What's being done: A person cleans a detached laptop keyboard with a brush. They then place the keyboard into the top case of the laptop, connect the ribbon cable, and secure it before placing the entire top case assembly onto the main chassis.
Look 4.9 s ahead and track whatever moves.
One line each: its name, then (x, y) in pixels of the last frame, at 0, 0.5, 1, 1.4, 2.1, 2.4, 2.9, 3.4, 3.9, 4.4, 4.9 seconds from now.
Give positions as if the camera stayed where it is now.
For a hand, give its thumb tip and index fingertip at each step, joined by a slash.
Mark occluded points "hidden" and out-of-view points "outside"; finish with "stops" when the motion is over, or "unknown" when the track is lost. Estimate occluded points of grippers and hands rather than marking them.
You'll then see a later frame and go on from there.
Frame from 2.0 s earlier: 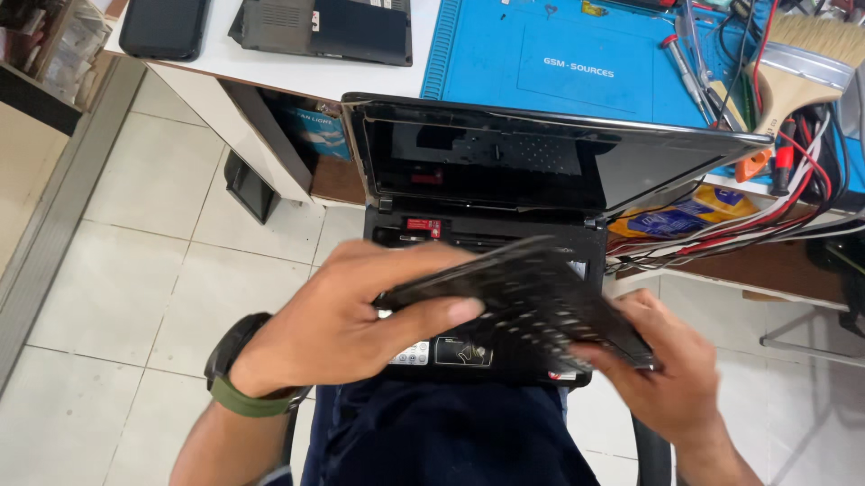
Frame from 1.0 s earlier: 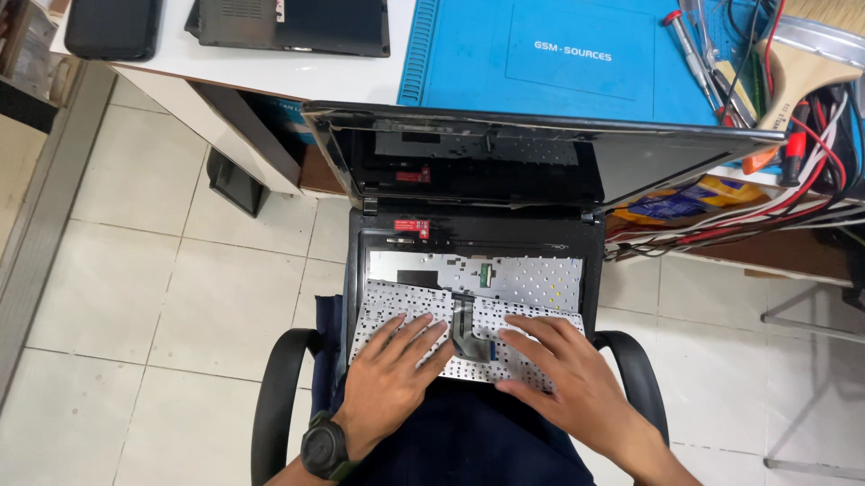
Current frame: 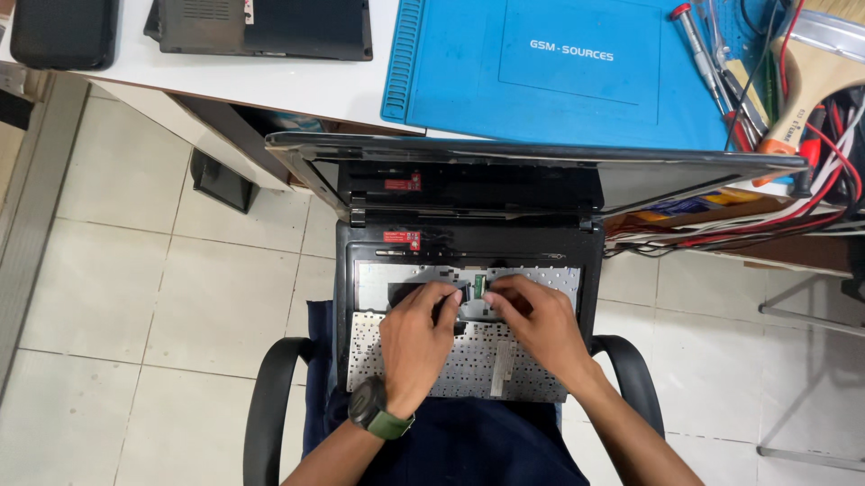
left hand: (457, 305)/(456, 301) (454, 303)/(455, 301) (455, 299)/(455, 298) (465, 295)/(467, 295) (465, 286)/(468, 286) stops
right hand: (487, 309)/(490, 299) (483, 321)/(484, 284) (489, 318)/(479, 285) (562, 293)/(554, 263) (543, 297)/(532, 275) (542, 297)/(530, 275) (543, 297)/(531, 275) (508, 297)/(498, 265) (490, 307)/(489, 269) (552, 286)/(558, 268) (541, 294)/(532, 281)

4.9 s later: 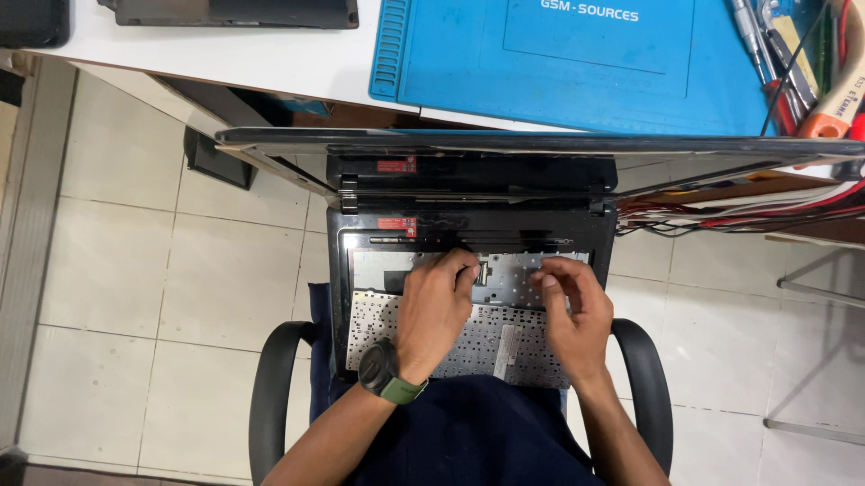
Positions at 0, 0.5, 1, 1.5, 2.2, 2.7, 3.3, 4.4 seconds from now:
left hand: (474, 274)/(480, 272) (473, 274)/(481, 272) (474, 275)/(481, 273) (472, 274)/(479, 272) (476, 277)/(478, 266) (479, 278)/(482, 268) (470, 277)/(474, 261) (470, 280)/(463, 279)
right hand: (552, 284)/(543, 270) (551, 282)/(538, 271) (520, 308)/(517, 290) (513, 302)/(521, 284) (520, 288)/(533, 271) (518, 290)/(529, 274) (503, 279)/(487, 261) (545, 296)/(534, 280)

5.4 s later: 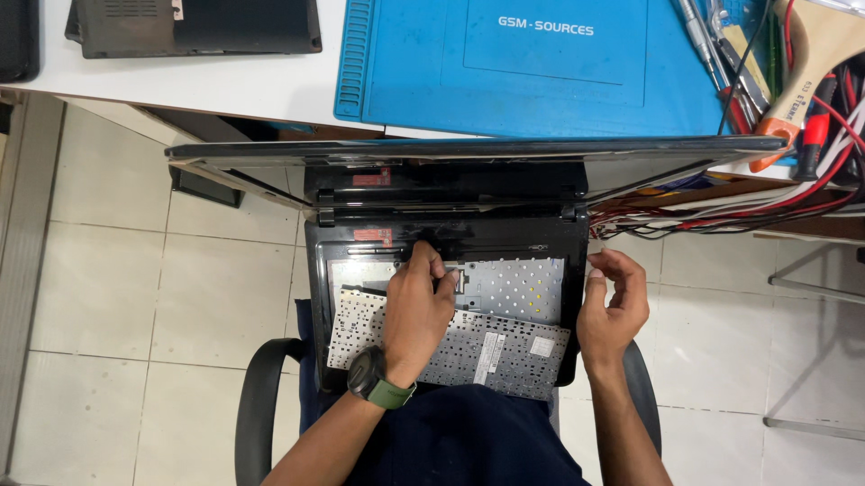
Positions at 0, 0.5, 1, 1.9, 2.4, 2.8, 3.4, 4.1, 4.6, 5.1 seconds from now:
left hand: (454, 281)/(443, 282) (450, 287)/(446, 289) (451, 299)/(437, 285) (453, 304)/(442, 287) (492, 366)/(491, 373) (494, 360)/(500, 353) (490, 343)/(483, 351) (481, 337)/(470, 343) (447, 307)/(432, 290) (448, 307)/(438, 302)
right hand: (603, 277)/(608, 259) (593, 275)/(603, 257) (592, 274)/(600, 256) (578, 279)/(587, 261) (575, 280)/(580, 262) (574, 278)/(577, 261) (596, 275)/(601, 259) (728, 68)/(756, 64) (775, 39)/(792, 19) (787, 88)/(780, 86)

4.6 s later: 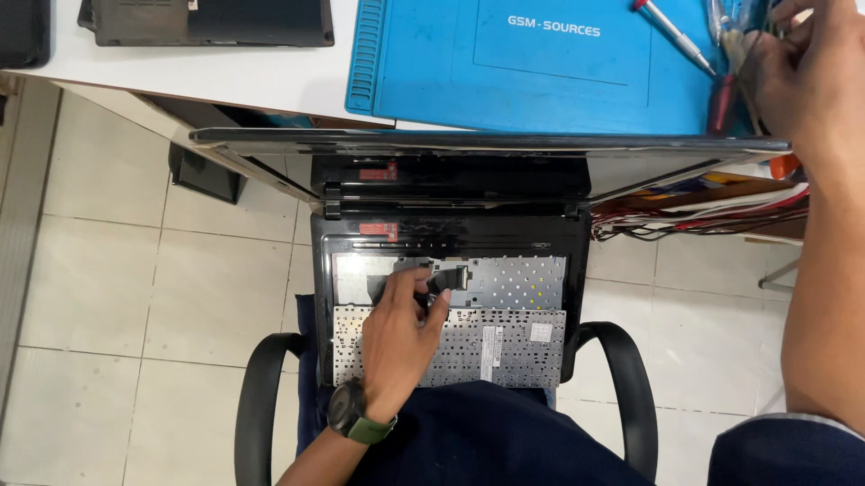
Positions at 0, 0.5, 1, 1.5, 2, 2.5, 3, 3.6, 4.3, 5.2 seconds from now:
black laptop keyboard with silver back: (449, 347) (445, 353) (450, 344) (451, 343) (448, 342) (446, 342) (443, 345) (449, 349) (448, 300) (448, 298)
metal tweezers: hidden hidden (477, 300) (477, 300) (488, 281) (481, 278) (538, 273) (538, 383) (574, 273) (554, 296)
left hand: (446, 302)/(431, 285) (447, 302)/(437, 298) (449, 287)/(448, 295) (449, 283)/(448, 292) (448, 284)/(447, 295) (450, 283)/(448, 293) (450, 292)/(439, 294) (357, 396)/(369, 328) (358, 285)/(351, 267) (326, 285)/(306, 259)
right hand: (767, 45)/(783, 26) (779, 92)/(772, 90) (491, 314)/(484, 316) (501, 318)/(483, 313) (505, 297)/(493, 301) (497, 291)/(492, 301) (536, 283)/(529, 274) (533, 395)/(525, 335) (550, 282)/(543, 267) (548, 283)/(548, 261)

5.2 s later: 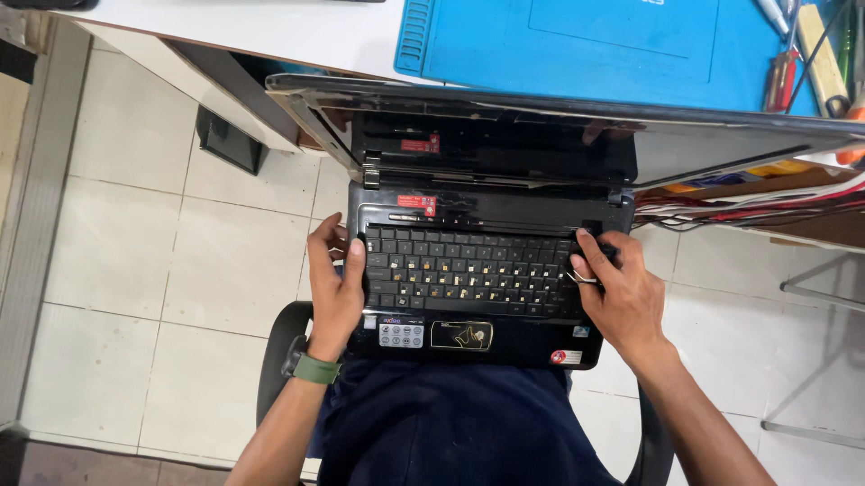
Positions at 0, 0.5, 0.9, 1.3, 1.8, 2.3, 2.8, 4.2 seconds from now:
black laptop keyboard with silver back: (478, 273) (477, 275) (477, 276) (478, 278) (473, 276) (469, 276) (468, 273) (462, 263)
metal tweezers: (584, 278) (593, 284) (590, 288) (577, 298) (572, 299) (573, 299) (578, 307) (630, 234)
left hand: (356, 251)/(335, 225) (365, 246)/(350, 230) (365, 242)/(351, 230) (397, 242)/(355, 231) (417, 262)/(370, 226) (485, 314)/(457, 257) (506, 321)/(481, 260) (540, 320)/(513, 252)
right hand: (578, 265)/(580, 242) (588, 261)/(581, 245) (586, 265)/(581, 246) (583, 271)/(583, 248) (582, 275)/(579, 251) (581, 272)/(579, 249) (597, 280)/(583, 256) (586, 245)/(610, 247)

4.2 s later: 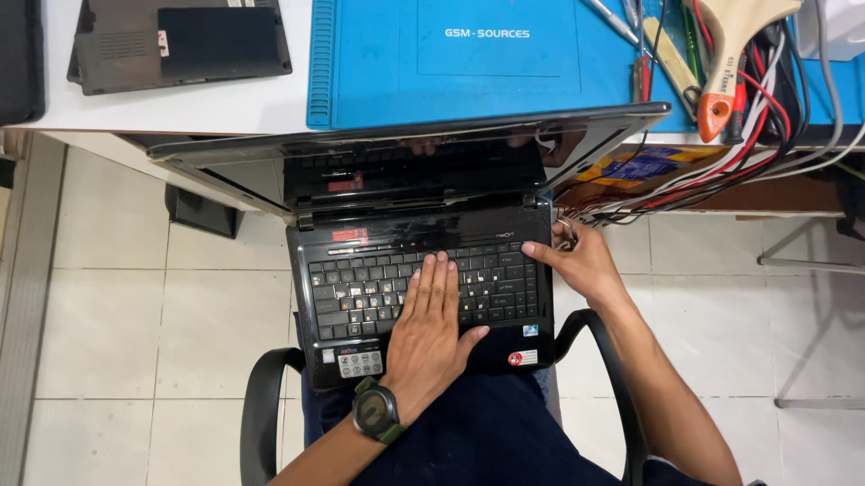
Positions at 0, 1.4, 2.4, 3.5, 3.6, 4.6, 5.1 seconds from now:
black laptop keyboard with silver back: (424, 290) (441, 285) (440, 286) (450, 296) (450, 296) (450, 296) hidden
open black laptop: (422, 229) (430, 228) (428, 234) (438, 234) (438, 230) (447, 279) (463, 175)
left hand: (491, 331)/(453, 271) (518, 318)/(519, 266) (392, 318)/(359, 271) (323, 340)/(324, 358) (313, 342)/(324, 363) (295, 355)/(315, 333) outside/(25, 148)
right hand: (527, 253)/(550, 251) (566, 266)/(561, 292) (573, 271)/(576, 305) (681, 31)/(682, 37) outside/(719, 25) (665, 203)/(624, 237) outside

